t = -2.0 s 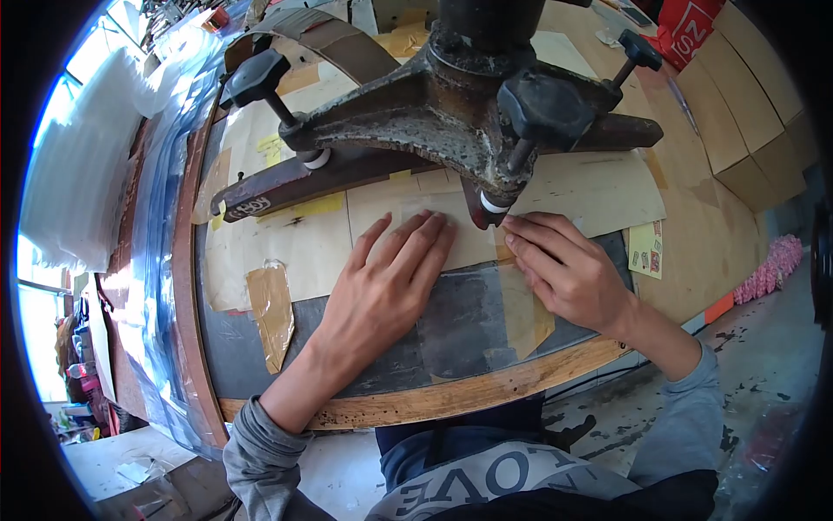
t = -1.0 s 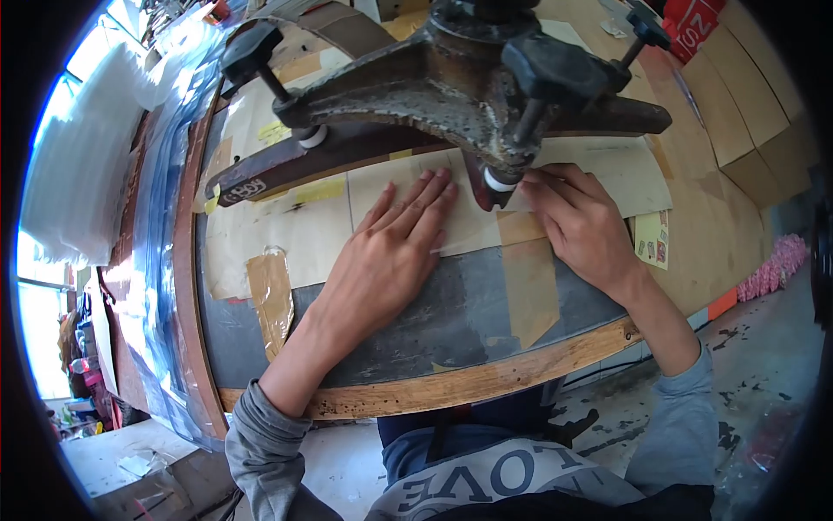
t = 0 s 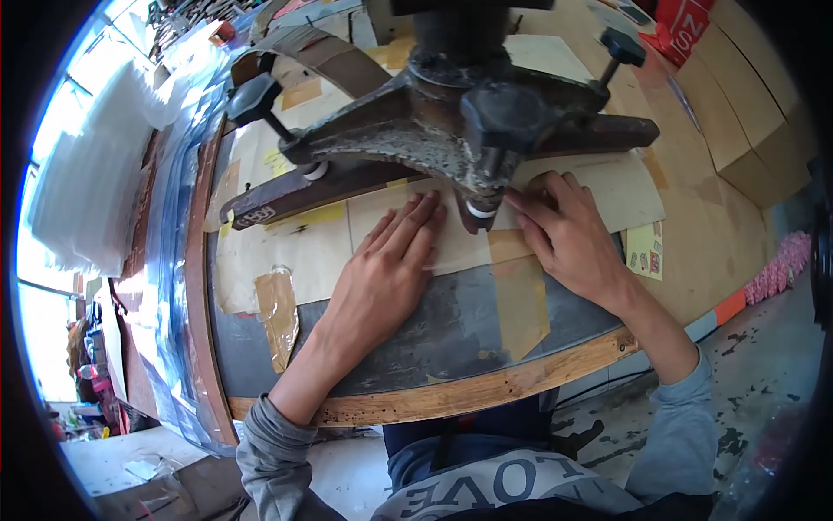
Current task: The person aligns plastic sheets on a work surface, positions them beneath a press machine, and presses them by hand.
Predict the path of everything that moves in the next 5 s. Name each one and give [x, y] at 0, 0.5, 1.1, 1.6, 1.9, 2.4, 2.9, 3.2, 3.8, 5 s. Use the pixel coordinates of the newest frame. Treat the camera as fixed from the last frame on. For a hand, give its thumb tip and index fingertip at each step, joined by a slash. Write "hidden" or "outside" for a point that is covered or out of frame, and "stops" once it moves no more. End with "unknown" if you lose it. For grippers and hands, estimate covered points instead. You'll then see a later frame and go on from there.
left hand: [418, 261]/[438, 207] [421, 258]/[432, 201] [414, 262]/[436, 203] [412, 252]/[432, 194] [414, 250]/[435, 191] [416, 255]/[434, 201] [412, 254]/[434, 197] [411, 257]/[435, 194] [416, 251]/[434, 193] [417, 243]/[425, 198]
right hand: [524, 224]/[511, 193] [518, 232]/[515, 186] [523, 231]/[515, 181] [515, 230]/[513, 187] [516, 231]/[515, 185] [521, 228]/[514, 181] [518, 229]/[518, 190] [519, 228]/[518, 189] [517, 228]/[514, 182] [506, 234]/[508, 194]

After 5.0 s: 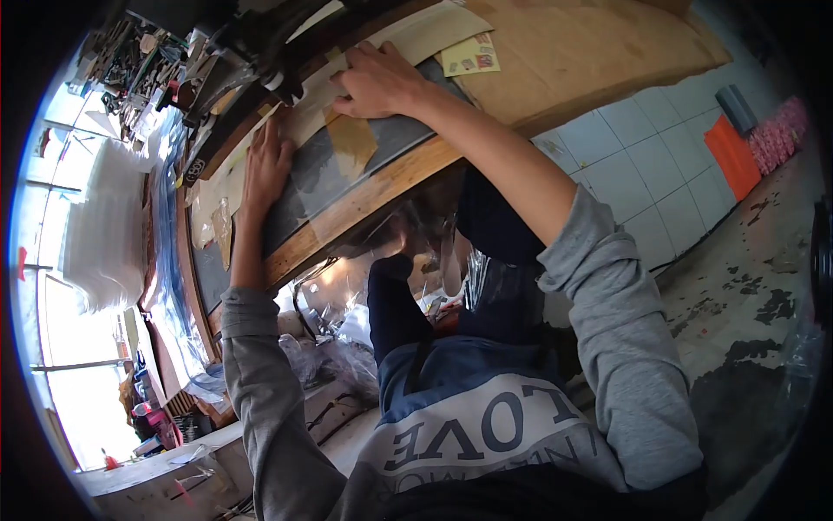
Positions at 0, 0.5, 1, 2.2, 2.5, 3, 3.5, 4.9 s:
clear plastic sheet: [358, 182] [349, 184] [350, 181] [349, 183] [350, 181] [352, 178] [298, 189] [327, 219]
left hand: [286, 141]/[282, 112] [287, 142]/[288, 106] [290, 140]/[290, 118] [288, 161]/[278, 139] [291, 166]/[283, 137] [290, 160]/[287, 126] [273, 147]/[260, 132] [298, 174]/[284, 145]
right hand: [339, 105]/[340, 82] [338, 101]/[341, 86] [345, 93]/[348, 83] [344, 86]/[340, 85] [341, 92]/[324, 76] [341, 95]/[328, 96] [253, 159]/[290, 145] [347, 167]/[312, 169]

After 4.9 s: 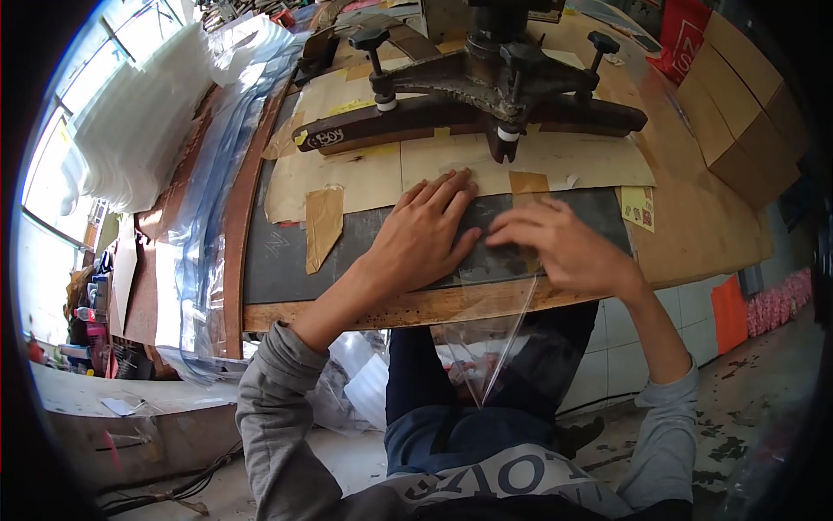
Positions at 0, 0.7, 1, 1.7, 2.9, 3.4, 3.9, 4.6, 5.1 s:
clear plastic sheet: [488, 293] [506, 297] [499, 327] [498, 286] [492, 261] stops
left hand: [474, 230]/[470, 188] [472, 225]/[466, 182] [469, 219]/[470, 166] [465, 195]/[464, 157] [477, 178]/[464, 141] [474, 169]/[462, 162] [475, 165]/[468, 149] [472, 165]/[460, 160] [473, 164]/[466, 149]
right hand: [532, 256]/[497, 237] [583, 394]/[545, 368] [517, 458]/[490, 439] [559, 298]/[552, 287] [514, 168]/[520, 165] [514, 177]/[521, 161] [513, 174]/[521, 156] stops

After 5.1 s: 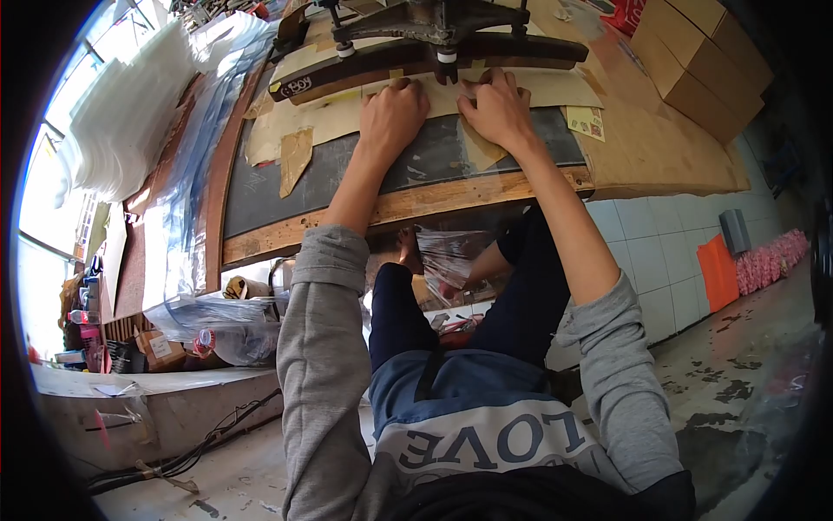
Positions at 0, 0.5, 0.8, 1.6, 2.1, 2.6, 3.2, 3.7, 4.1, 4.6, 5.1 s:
clear plastic sheet: [453, 180] [451, 180] [452, 178] [454, 211] [441, 169] [440, 130] [438, 129] [437, 128] [444, 135] stops
left hand: [423, 95]/[418, 87] [422, 95]/[415, 92] [421, 97]/[413, 100] [435, 188]/[416, 152] [428, 199]/[413, 162] [397, 124]/[379, 104] [395, 116]/[366, 94] [371, 117]/[373, 98] [407, 120]/[406, 120] [400, 109]/[404, 111] [396, 101]/[399, 103]
right hand: [461, 100]/[468, 86] [461, 100]/[468, 87] [460, 100]/[469, 87] [476, 172]/[483, 145] [475, 118]/[476, 105] [472, 100]/[479, 86] [473, 99]/[482, 81] [485, 106]/[483, 86] [502, 107]/[494, 94] [487, 110]/[497, 90] [497, 103]/[501, 100]

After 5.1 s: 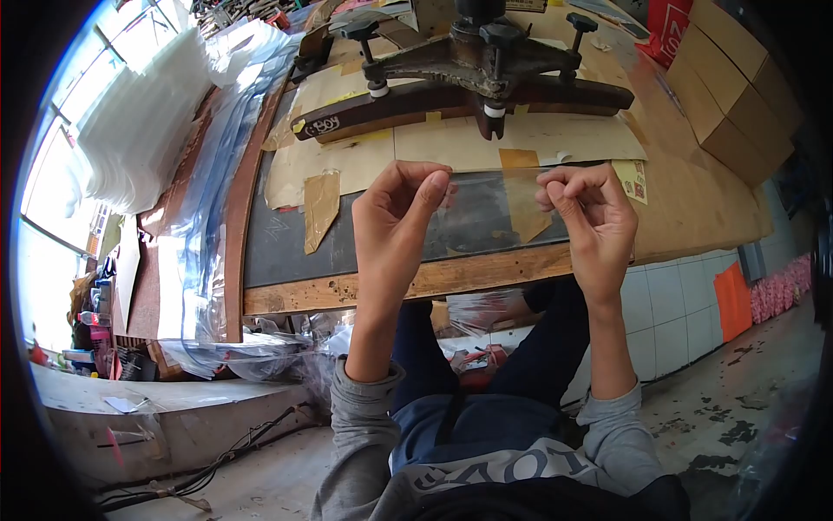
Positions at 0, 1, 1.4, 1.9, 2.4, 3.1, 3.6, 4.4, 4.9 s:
left hand: [444, 174]/[444, 172] [470, 200]/[464, 152] [459, 165]/[454, 128] [456, 158]/[459, 135] [454, 146]/[455, 129] [468, 170]/[452, 135] [463, 166]/[450, 133] [457, 151]/[451, 126] [459, 155]/[452, 127]
right hand: [556, 184]/[560, 180] [515, 158]/[510, 144] [505, 162]/[509, 137] [511, 151]/[510, 132] [512, 143]/[508, 128] [498, 177]/[510, 141] [500, 171]/[509, 136] [499, 156]/[509, 127] [503, 153]/[510, 133]

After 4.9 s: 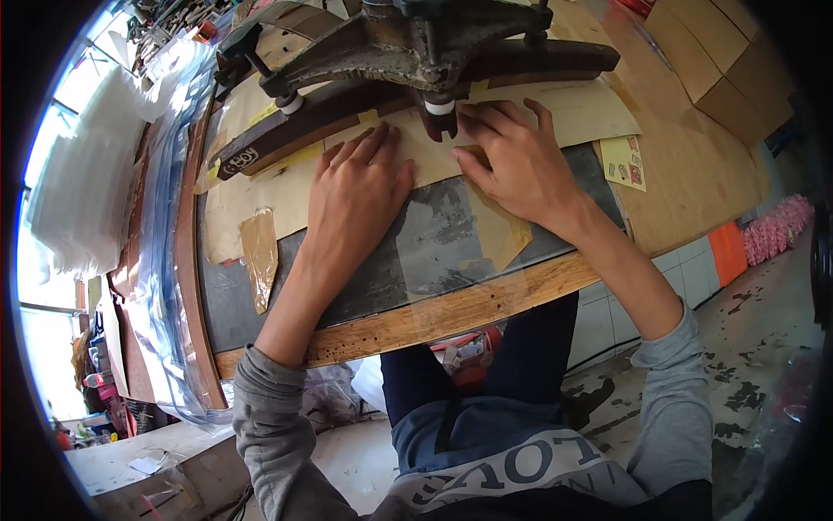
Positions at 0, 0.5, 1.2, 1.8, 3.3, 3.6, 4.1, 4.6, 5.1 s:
clear plastic sheet: [446, 237] [447, 239] [448, 240] [452, 241] [452, 274] [458, 274] [463, 257] [460, 248] [463, 243]
left hand: [404, 164]/[391, 129] [406, 163]/[394, 134] [417, 170]/[390, 128] [412, 162]/[392, 122] [419, 180]/[406, 139] [421, 190]/[415, 152] [425, 200]/[406, 140] [434, 178]/[399, 124] [428, 170]/[399, 123]
right hand: [460, 151]/[468, 122] [462, 144]/[468, 121] [464, 148]/[469, 124] [469, 136]/[468, 119] [484, 183]/[491, 173] [490, 187]/[502, 186] [478, 188]/[477, 143] [459, 172]/[476, 123] [466, 143]/[478, 124]

